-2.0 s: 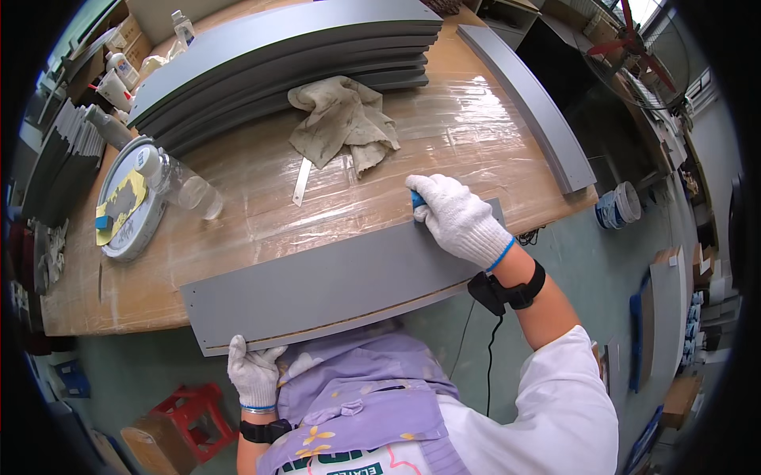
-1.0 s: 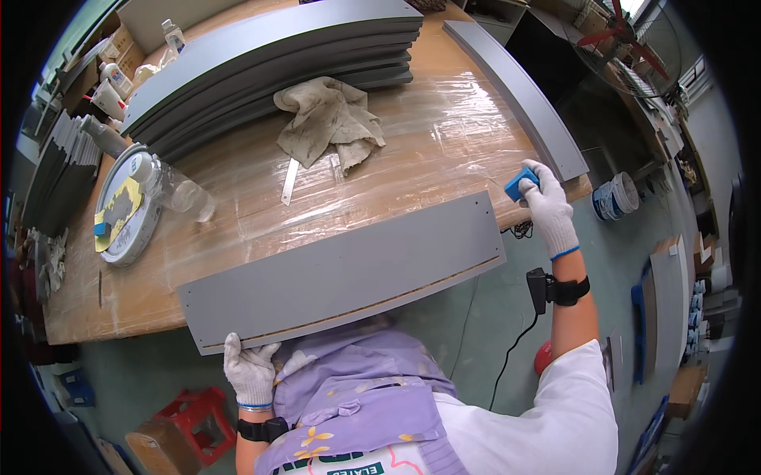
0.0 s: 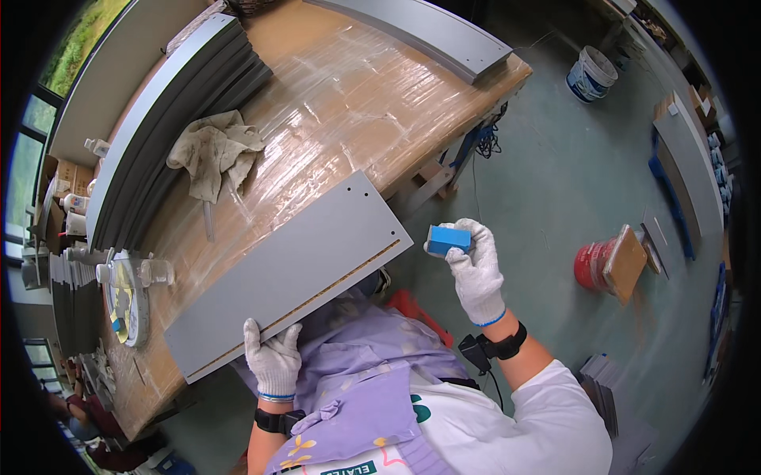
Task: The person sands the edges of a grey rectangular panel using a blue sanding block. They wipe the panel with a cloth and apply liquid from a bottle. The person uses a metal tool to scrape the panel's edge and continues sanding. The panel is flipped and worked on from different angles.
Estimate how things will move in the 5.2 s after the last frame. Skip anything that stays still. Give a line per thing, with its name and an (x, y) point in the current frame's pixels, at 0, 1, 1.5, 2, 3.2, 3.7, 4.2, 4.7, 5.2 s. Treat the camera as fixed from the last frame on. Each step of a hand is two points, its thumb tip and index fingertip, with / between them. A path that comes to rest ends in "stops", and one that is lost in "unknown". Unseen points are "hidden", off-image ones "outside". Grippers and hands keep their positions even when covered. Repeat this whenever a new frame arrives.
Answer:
grey rectangular panel: (291, 275) (305, 304) (303, 309) (304, 309) (295, 290) (295, 286) (293, 270) (291, 254) (288, 245)
blue sanding block: (448, 241) (442, 223) (412, 210) (406, 217) (416, 206) (443, 251) (456, 242) (402, 236) (357, 246)
left hand: (246, 322)/(255, 313) (262, 344)/(274, 331) (264, 347)/(274, 336) (264, 350)/(275, 337) (258, 336)/(268, 325) (255, 330)/(263, 324) (250, 318)/(259, 311) (265, 292)/(287, 278) (275, 273)/(311, 261)
right hand: (449, 249)/(458, 224) (450, 221)/(445, 202) (415, 200)/(406, 191) (412, 204)/(403, 199) (415, 210)/(411, 179) (453, 251)/(436, 222) (459, 250)/(455, 216) (403, 244)/(414, 216) (359, 257)/(359, 229)

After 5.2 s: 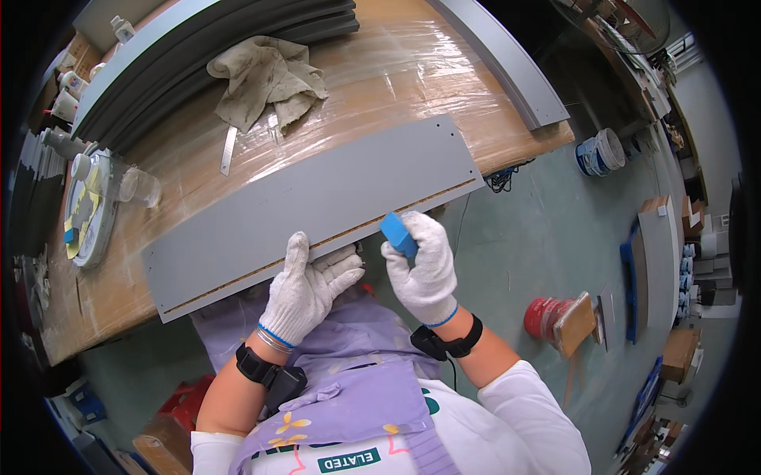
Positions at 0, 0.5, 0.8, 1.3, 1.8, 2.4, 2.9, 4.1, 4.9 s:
grey rectangular panel: (315, 209) (301, 214) (286, 219) (252, 233) (217, 253) (204, 261) (258, 230) (282, 236) (240, 260)
blue sanding block: (398, 235) (354, 255) (369, 245) (273, 292) (189, 327) (191, 333) (307, 274) (469, 219) (197, 351)
left hand: (293, 235)/(331, 234) (160, 317)/(181, 300) (153, 322)/(166, 302) (155, 321)/(177, 306) (151, 317)/(181, 302) (150, 319)/(185, 305) (146, 327)/(169, 310) (151, 310)/(172, 295) (181, 350)/(216, 323)
right hand: (391, 246)/(411, 220) (355, 264)/(359, 240) (366, 257)/(361, 233) (289, 298)/(252, 289) (210, 336)/(176, 322) (205, 337)/(173, 325) (324, 280)/(294, 268) (473, 221)/(481, 201) (190, 340)/(180, 318)

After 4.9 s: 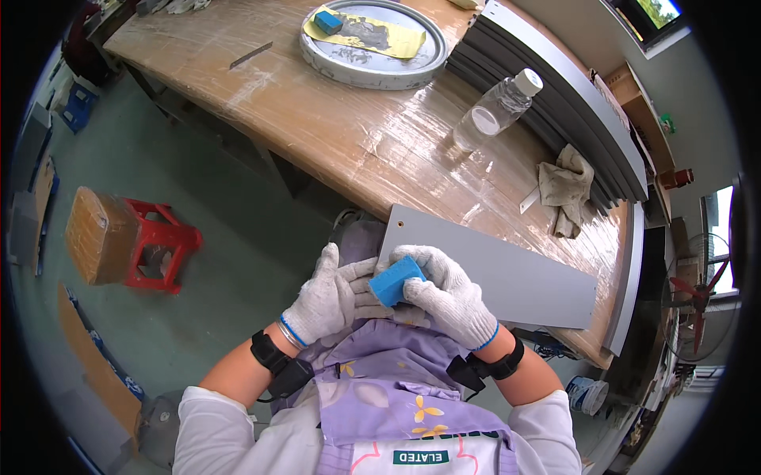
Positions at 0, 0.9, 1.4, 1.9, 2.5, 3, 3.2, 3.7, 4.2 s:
grey rectangular panel: (505, 275) (470, 254) (494, 270) (491, 264) (417, 220) (456, 310) (459, 276) (454, 260) (485, 271)
blue sanding block: (396, 281) (378, 280) (375, 266) (368, 265) (359, 308) (358, 278) (400, 213) (424, 181) (469, 210)
left hand: (326, 242)/(386, 265) (333, 247)/(405, 268) (333, 247)/(405, 269) (333, 248)/(404, 272) (331, 247)/(391, 261) (326, 245)/(397, 258) (340, 244)/(406, 260) (406, 253)/(420, 249) (404, 257)/(413, 253)
right hand: (415, 274)/(411, 243) (395, 284)/(366, 250) (392, 293)/(357, 257) (382, 287)/(352, 250) (372, 303)/(344, 292) (377, 278)/(342, 260) (409, 225)/(385, 186) (421, 183)/(426, 154) (463, 212)/(470, 185)

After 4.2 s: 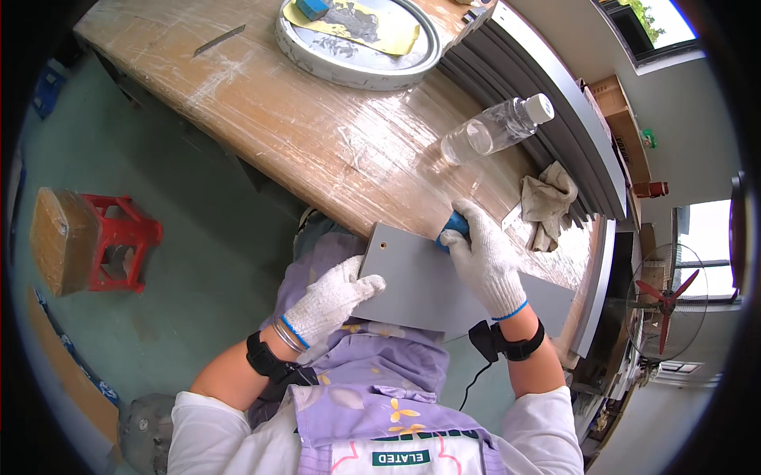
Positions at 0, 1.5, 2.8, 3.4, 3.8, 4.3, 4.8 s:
grey rectangular panel: (466, 294) (458, 297) (449, 284) (440, 278) (438, 277) (411, 281) (416, 266)
blue sanding block: (453, 230) (557, 278) (569, 295) (569, 300) (569, 299) (547, 362) (523, 367)
left hand: (383, 281)/(391, 272) (342, 261)/(345, 242) (322, 242)/(331, 233) (319, 244)/(317, 226) (314, 242)/(315, 228) (297, 211)/(307, 207) (320, 238)/(316, 203)
right hand: (446, 233)/(455, 203) (557, 284)/(566, 271) (573, 297)/(578, 287) (577, 300)/(572, 291) (577, 299)/(572, 288) (553, 367)/(555, 358) (526, 372)/(526, 364)

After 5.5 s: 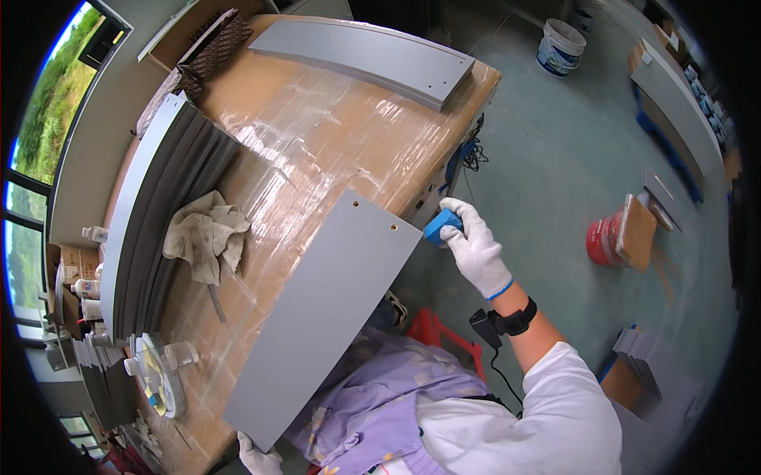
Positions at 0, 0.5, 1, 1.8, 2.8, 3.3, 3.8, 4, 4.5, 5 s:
grey rectangular panel: (320, 321) (334, 318) (339, 321) (336, 316) (328, 294) (312, 321) (296, 342) (282, 358) (261, 384) (257, 387)
blue sanding block: (442, 227) (359, 174) (364, 173) (458, 219) (340, 349) (319, 379) (303, 404) (318, 386) (292, 421) (275, 444)
left hand: (240, 433)/(240, 423) (244, 433)/(245, 422) (244, 433)/(245, 423) (241, 431)/(243, 421) (243, 421)/(246, 411) (246, 420)/(250, 410) (254, 430)/(262, 416) (251, 432)/(262, 415) (248, 433)/(259, 419) (244, 435)/(271, 413)
right hand: (445, 224)/(448, 200) (368, 173)/(355, 148) (372, 176)/(366, 151) (460, 226)/(459, 190) (358, 342)/(345, 325) (345, 368)/(316, 368) (333, 391)/(302, 399) (344, 375)/(313, 386) (318, 412)/(286, 414) (295, 438)/(270, 437)

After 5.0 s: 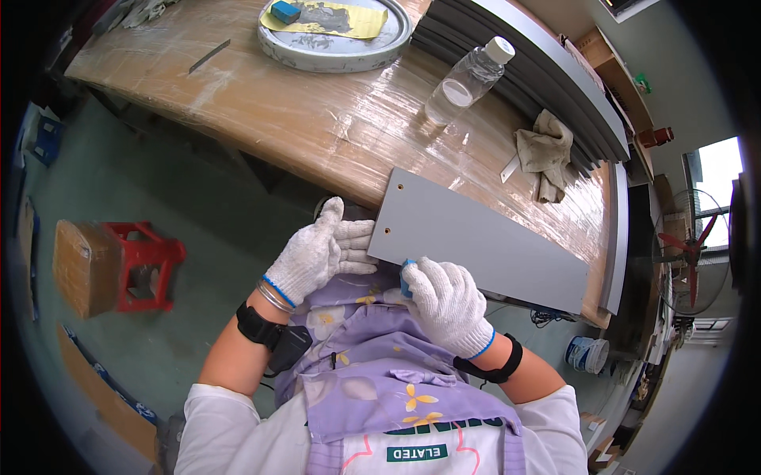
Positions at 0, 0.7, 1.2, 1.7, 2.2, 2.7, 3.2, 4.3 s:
grey rectangular panel: (490, 245) (502, 256) (499, 257) (510, 257) (475, 245) (477, 236) (541, 262) (642, 280)
blue sanding block: (408, 279) (522, 310) (553, 315) (593, 284) (370, 40) (345, 43) stops
left hand: (331, 197)/(370, 228) (336, 199)/(361, 220) (360, 215)/(357, 213) (367, 225)/(367, 217) (376, 239)/(376, 218) (380, 252)/(361, 209) (427, 255)/(457, 232) (598, 306)/(592, 287)
right hand: (404, 293)/(401, 264) (505, 313)/(527, 300) (541, 317)/(563, 312) (592, 289)/(604, 274) (363, 91)/(371, 46) (417, 141)/(414, 102) (517, 324)/(494, 316) (619, 339)/(622, 330)

